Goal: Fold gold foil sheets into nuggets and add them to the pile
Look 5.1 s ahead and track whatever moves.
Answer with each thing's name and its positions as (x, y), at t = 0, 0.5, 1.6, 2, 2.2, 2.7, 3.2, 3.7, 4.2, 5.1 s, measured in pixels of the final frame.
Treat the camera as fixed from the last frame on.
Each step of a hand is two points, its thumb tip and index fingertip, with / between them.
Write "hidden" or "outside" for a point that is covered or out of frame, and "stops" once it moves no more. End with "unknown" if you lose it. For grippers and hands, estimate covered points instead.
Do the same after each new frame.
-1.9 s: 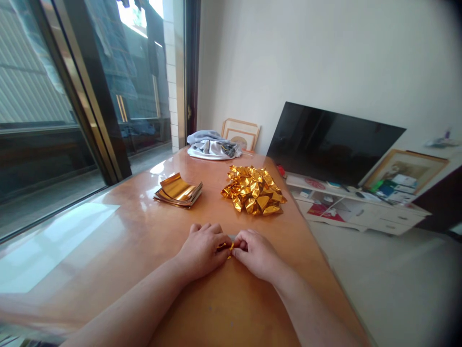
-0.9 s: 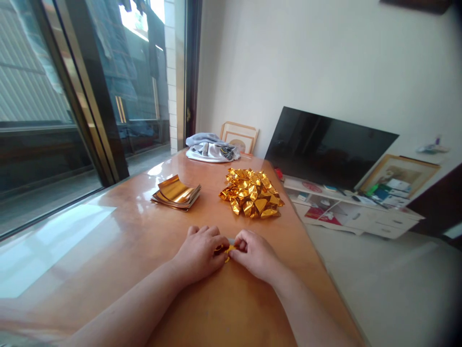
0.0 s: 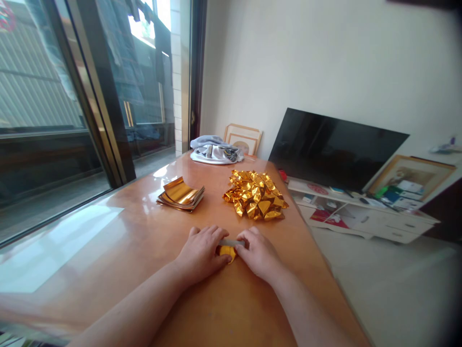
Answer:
partly folded gold foil sheet: (228, 251) (226, 251) (225, 252) (228, 252) (230, 251) (213, 319) hidden hidden hidden hidden
left hand: (230, 258)/(229, 239) (231, 260)/(222, 247) (217, 248)/(220, 246) (224, 252)/(225, 244) (227, 253)/(230, 246) (210, 302)/(214, 298) unknown

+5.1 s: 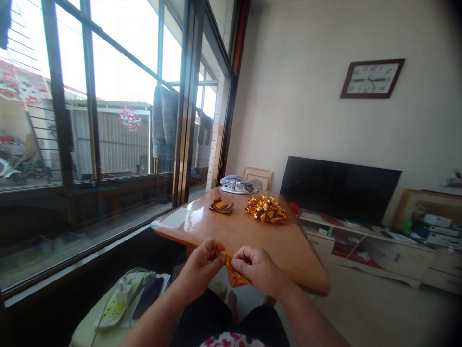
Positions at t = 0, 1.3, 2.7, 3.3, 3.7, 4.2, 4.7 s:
partly folded gold foil sheet: (235, 272) (231, 261) (229, 253) (229, 261) (231, 267) (231, 269) (231, 262)
left hand: (229, 258)/(224, 252) (232, 252)/(229, 251) (230, 250)/(228, 252) (231, 249)/(228, 255) (223, 244)/(225, 250) (228, 253)/(228, 258) (230, 256)/(228, 257)

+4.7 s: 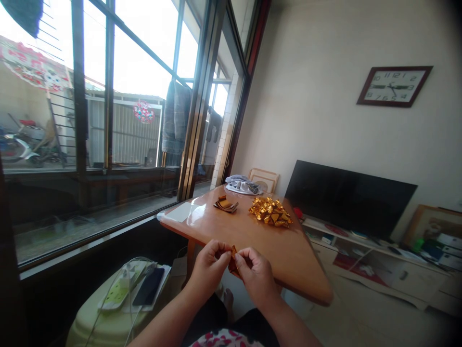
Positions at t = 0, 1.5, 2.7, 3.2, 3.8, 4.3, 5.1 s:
partly folded gold foil sheet: (234, 260) (231, 262) (234, 265) (234, 271) (233, 264) (232, 262) (233, 259)

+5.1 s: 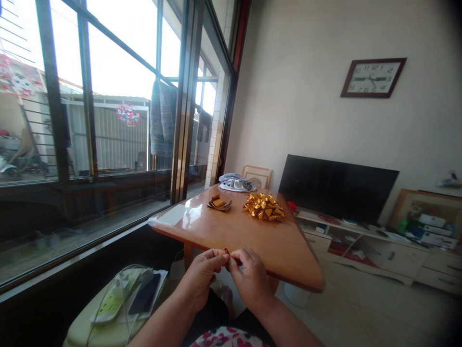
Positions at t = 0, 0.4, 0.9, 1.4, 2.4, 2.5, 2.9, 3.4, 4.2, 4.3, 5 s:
partly folded gold foil sheet: (227, 257) (230, 264) (230, 273) (226, 269) (229, 270) (230, 270) (225, 262) (227, 258) stops
left hand: (229, 259)/(225, 261) (226, 255)/(224, 257) (229, 259)/(226, 262) (229, 258)/(227, 261) (230, 257)/(229, 259) (230, 256)/(228, 258) (221, 249)/(218, 256) (231, 256)/(229, 257) (234, 259)/(233, 257) stops
right hand: (232, 259)/(231, 264) (234, 254)/(233, 263) (230, 260)/(232, 268) (234, 264)/(231, 262) (235, 254)/(235, 264) (234, 254)/(233, 266) (231, 271)/(228, 256) (235, 258)/(236, 255) (236, 258)/(237, 251) (236, 257)/(237, 251) (235, 257)/(234, 259)

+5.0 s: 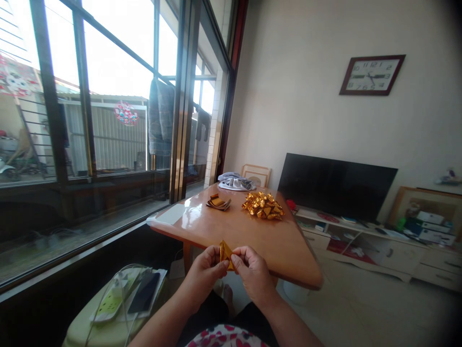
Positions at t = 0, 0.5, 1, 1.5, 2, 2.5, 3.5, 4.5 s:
partly folded gold foil sheet: (226, 254) (220, 267) (216, 273) (214, 274) (219, 273) (220, 273) (220, 265) (218, 280)
left hand: (234, 261)/(231, 258) (224, 262)/(223, 271) (217, 258)/(214, 265) (210, 256)/(210, 261) (216, 262)/(217, 264) (218, 262)/(218, 265) (217, 261)/(217, 267) (220, 259)/(218, 267)
right hand: (233, 255)/(232, 258) (222, 258)/(222, 260) (219, 259)/(220, 268) (218, 261)/(219, 269) (222, 263)/(222, 269) (223, 265)/(223, 270) (225, 265)/(222, 269) (221, 265)/(221, 272)

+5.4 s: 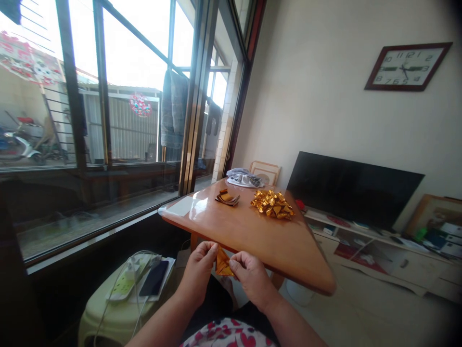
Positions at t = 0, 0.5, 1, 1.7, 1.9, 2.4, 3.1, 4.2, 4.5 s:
partly folded gold foil sheet: (224, 263) (224, 259) (227, 258) (232, 270) (233, 273) (233, 255) stops
right hand: (231, 260)/(232, 269) (234, 255)/(234, 264) (242, 255)/(243, 264) (242, 260)/(241, 265) (241, 260)/(240, 267) (244, 253)/(240, 253) (243, 252)/(240, 253) (237, 256)/(237, 256) (241, 255)/(240, 257)

